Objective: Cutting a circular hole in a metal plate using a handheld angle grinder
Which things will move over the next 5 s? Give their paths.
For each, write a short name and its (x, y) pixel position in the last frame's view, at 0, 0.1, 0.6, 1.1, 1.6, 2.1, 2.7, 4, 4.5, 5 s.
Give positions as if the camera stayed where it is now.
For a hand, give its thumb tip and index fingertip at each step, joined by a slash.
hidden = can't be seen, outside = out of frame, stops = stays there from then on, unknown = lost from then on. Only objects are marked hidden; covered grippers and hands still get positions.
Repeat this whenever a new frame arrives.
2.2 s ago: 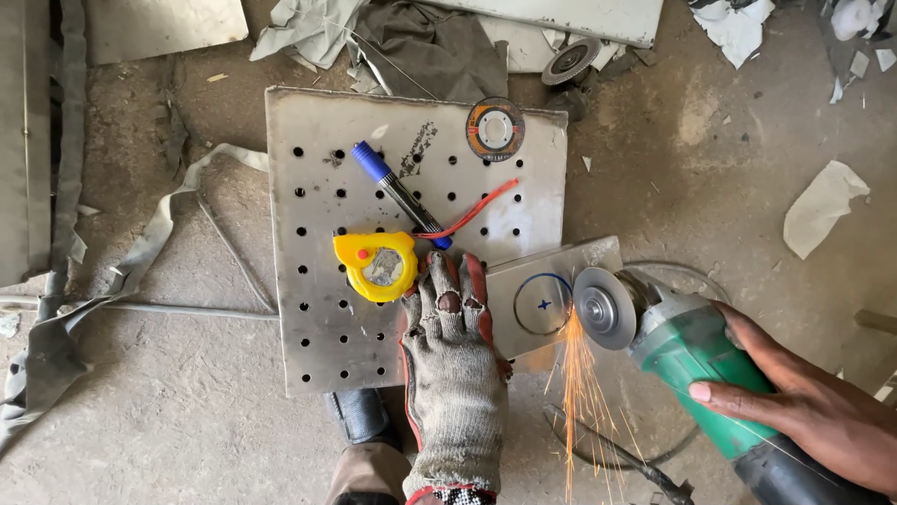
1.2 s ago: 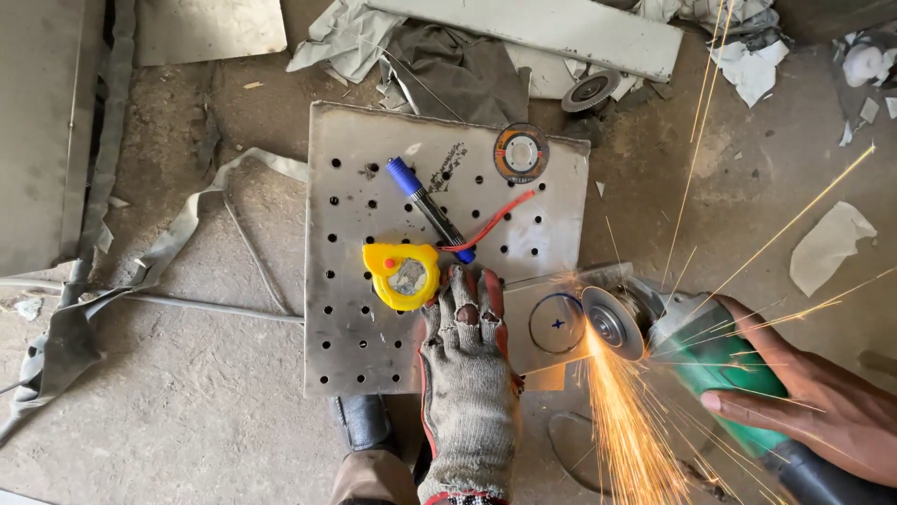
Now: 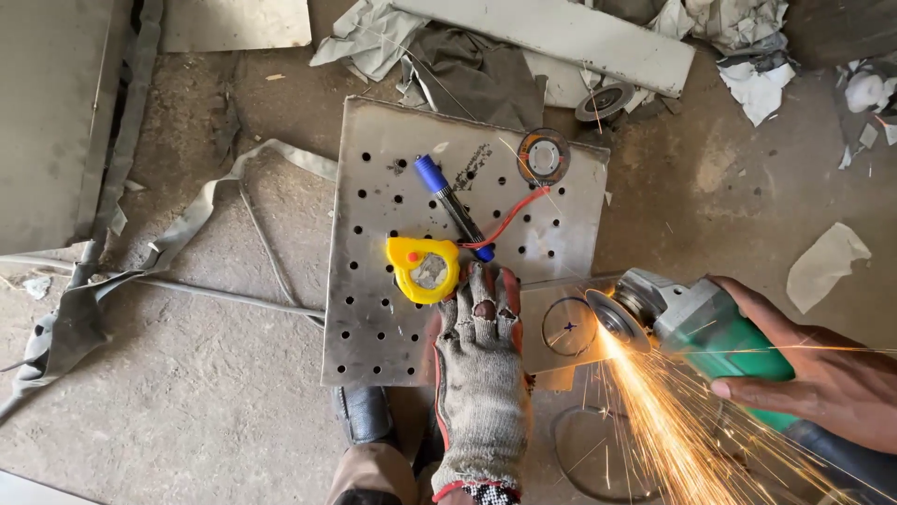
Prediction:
green angle grinder: (718, 344) (718, 341) (738, 355) (773, 423) (739, 413) (725, 410) (725, 403) (717, 367) (741, 383) (757, 419)
small metal plate with a marked circle: (563, 325) (563, 324) (563, 322) (581, 326) (576, 319) (573, 321) (571, 323) (559, 324) (563, 325) (581, 300)
left hand: (440, 318)/(460, 269) (445, 322)/(461, 272) (471, 322)/(494, 271) (507, 237)/(543, 210) (494, 263)/(571, 230) (491, 258)/(564, 230) (492, 255)/(562, 226) (491, 268)/(553, 237) (454, 302)/(550, 235) (527, 291)/(535, 253)
right hand: (709, 379)/(713, 269) (710, 378)/(708, 266) (708, 393)/(715, 279) (740, 453)/(743, 343) (725, 443)/(719, 332) (712, 444)/(697, 338) (702, 435)/(678, 335) (703, 391)/(710, 285) (720, 391)/(724, 295) (753, 425)/(746, 334)

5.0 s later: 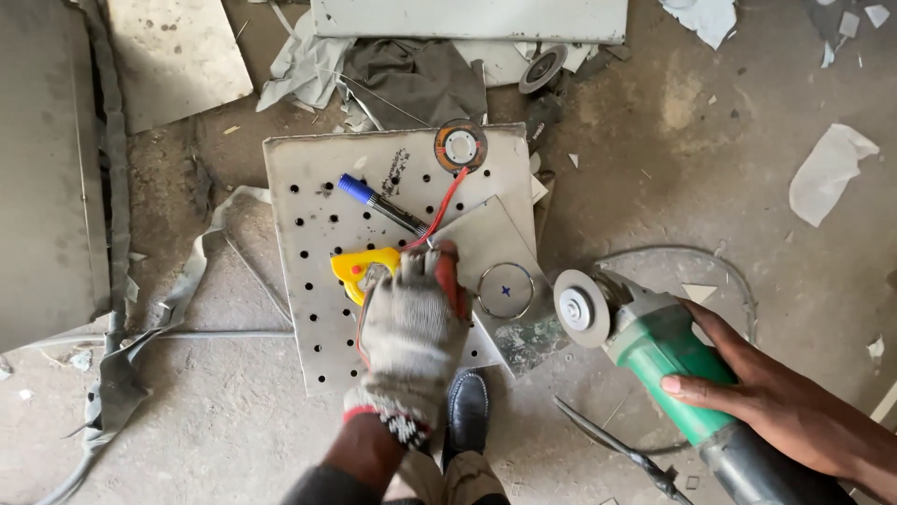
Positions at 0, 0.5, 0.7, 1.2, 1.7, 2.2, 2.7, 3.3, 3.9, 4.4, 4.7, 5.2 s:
green angle grinder: (669, 361) (647, 362) (638, 358) (627, 347) (631, 335) (636, 326) (629, 306) (646, 325) (666, 347) (639, 354) (633, 351) (627, 335)
small metal plate with a marked circle: (500, 285) (501, 284) (498, 282) (495, 282) (493, 280) (491, 283) (487, 287) (489, 293) (504, 292) (503, 304) stops
left hand: (449, 287)/(451, 252) (476, 265)/(466, 216) (476, 255)/(466, 211) (476, 245)/(463, 209) (470, 240)/(457, 213) (464, 235)/(452, 215) (453, 231)/(444, 221) (451, 250)/(447, 244) (506, 344)/(493, 354) (511, 372)/(490, 396) (511, 375)/(494, 396) (512, 378)/(496, 390)
right hand: (653, 368)/(660, 283) (643, 372)/(651, 298) (640, 371)/(647, 304) (624, 358)/(645, 287) (626, 347)/(651, 275) (635, 347)/(654, 269) (623, 328)/(626, 239) unknown

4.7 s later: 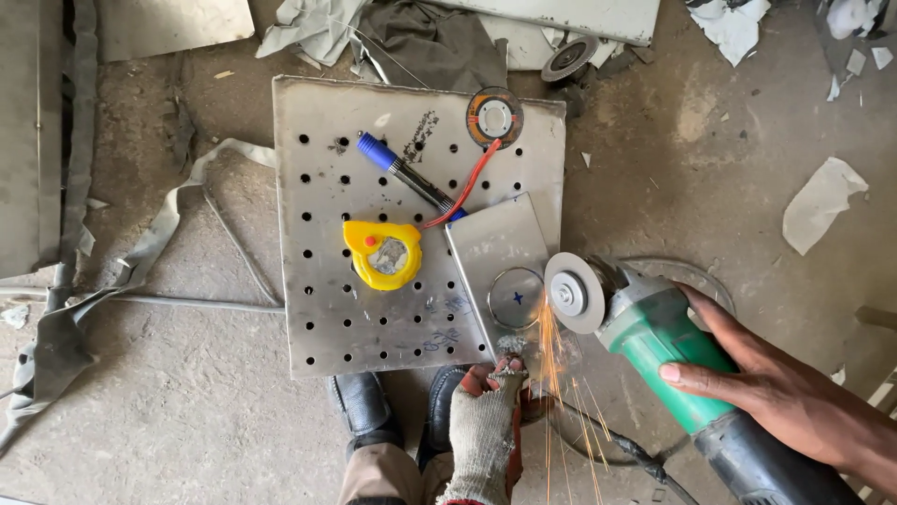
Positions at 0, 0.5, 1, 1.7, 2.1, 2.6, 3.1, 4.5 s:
green angle grinder: (666, 349) (662, 331) (659, 319) (653, 309) (647, 298) (665, 298) (695, 365) (665, 346)
left hand: (514, 367)/(494, 389) (515, 370)/(497, 382) (511, 361)/(498, 377) (501, 369)/(484, 389) (502, 364)/(483, 389) (502, 363)/(488, 373) (498, 376)/(476, 377) (505, 377)/(481, 374)
right hand: (667, 363)/(682, 279) (665, 356)/(674, 260) (655, 346)/(655, 238) (634, 340)/(622, 217) (625, 333)/(603, 209) (638, 346)/(611, 218) (683, 399)/(671, 276) (656, 369)/(667, 261)

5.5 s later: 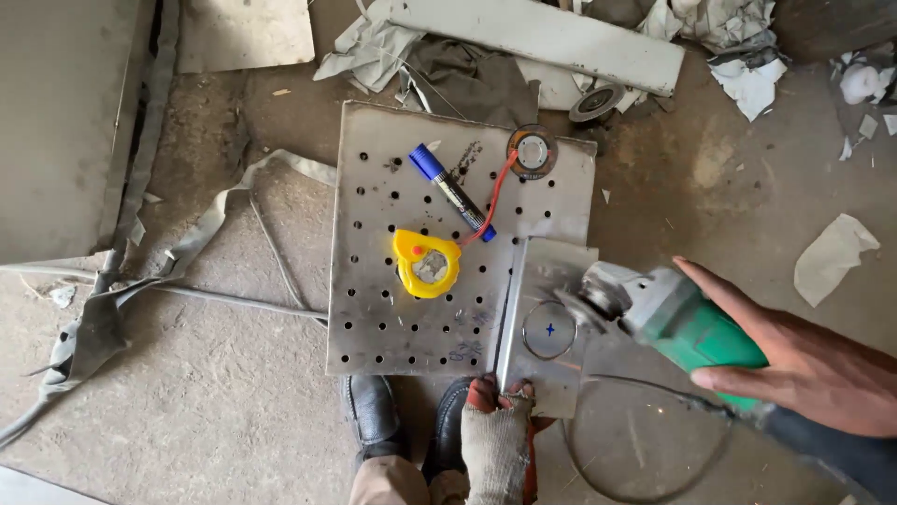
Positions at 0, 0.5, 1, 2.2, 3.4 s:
green angle grinder: (698, 334) (743, 391) hidden hidden hidden
small metal plate with a marked circle: (548, 325) (540, 308) (537, 303) (535, 302) (551, 307)
left hand: (526, 391)/(512, 383) (497, 358)/(486, 341) (491, 343)/(474, 330) (490, 328)/(478, 315) (513, 351)/(499, 357)
right hand: (683, 368)/(669, 256) (735, 398)/(727, 306) unknown

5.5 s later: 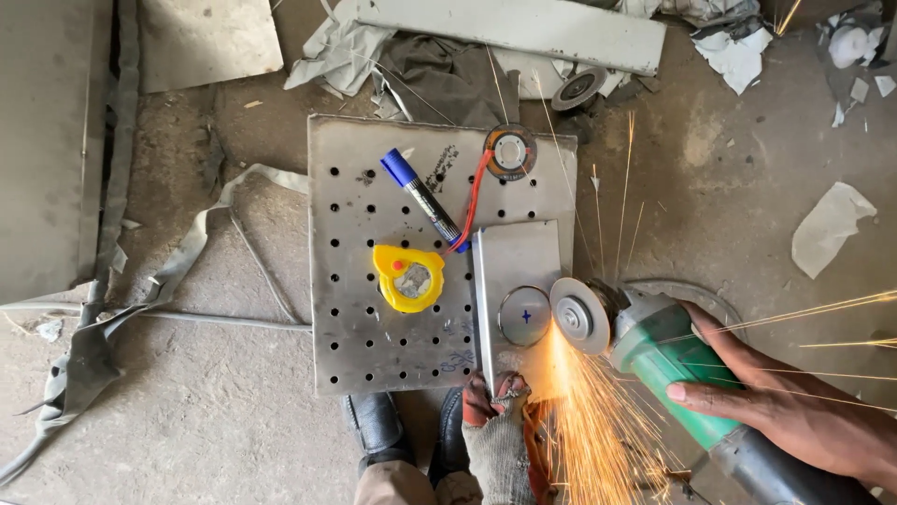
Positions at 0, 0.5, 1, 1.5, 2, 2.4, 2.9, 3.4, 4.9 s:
green angle grinder: hidden (664, 347) hidden hidden hidden hidden hidden hidden (693, 378)

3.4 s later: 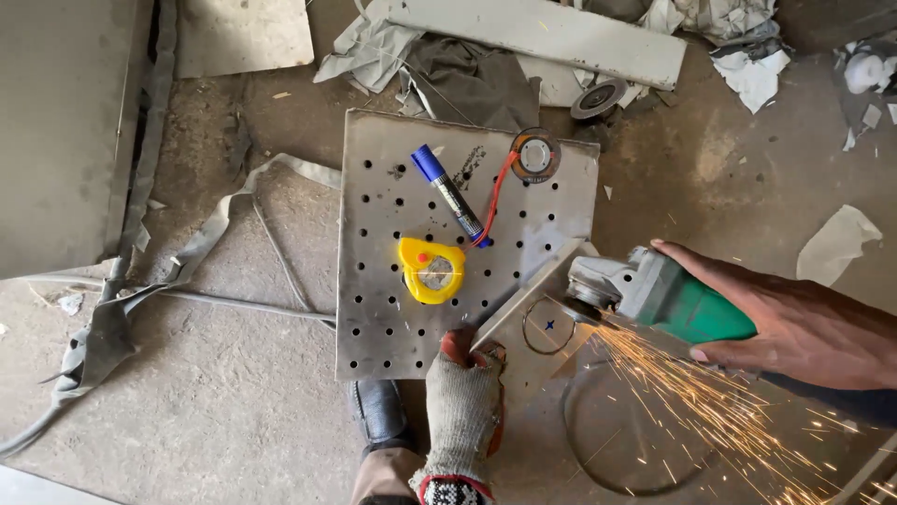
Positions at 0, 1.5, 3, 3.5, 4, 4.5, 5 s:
green angle grinder: hidden (712, 377) (696, 354) (696, 328) (687, 338) (722, 387) (708, 394)
small metal plate with a marked circle: (547, 324) (542, 306) (540, 313) (539, 316) (538, 340) (556, 319) (558, 313)
left hand: (479, 353)/(481, 331) (500, 339)/(494, 325) (472, 338)/(490, 328) (469, 334)/(484, 331) (484, 340)/(487, 331) (492, 335)/(498, 347) (485, 323)/(507, 336)

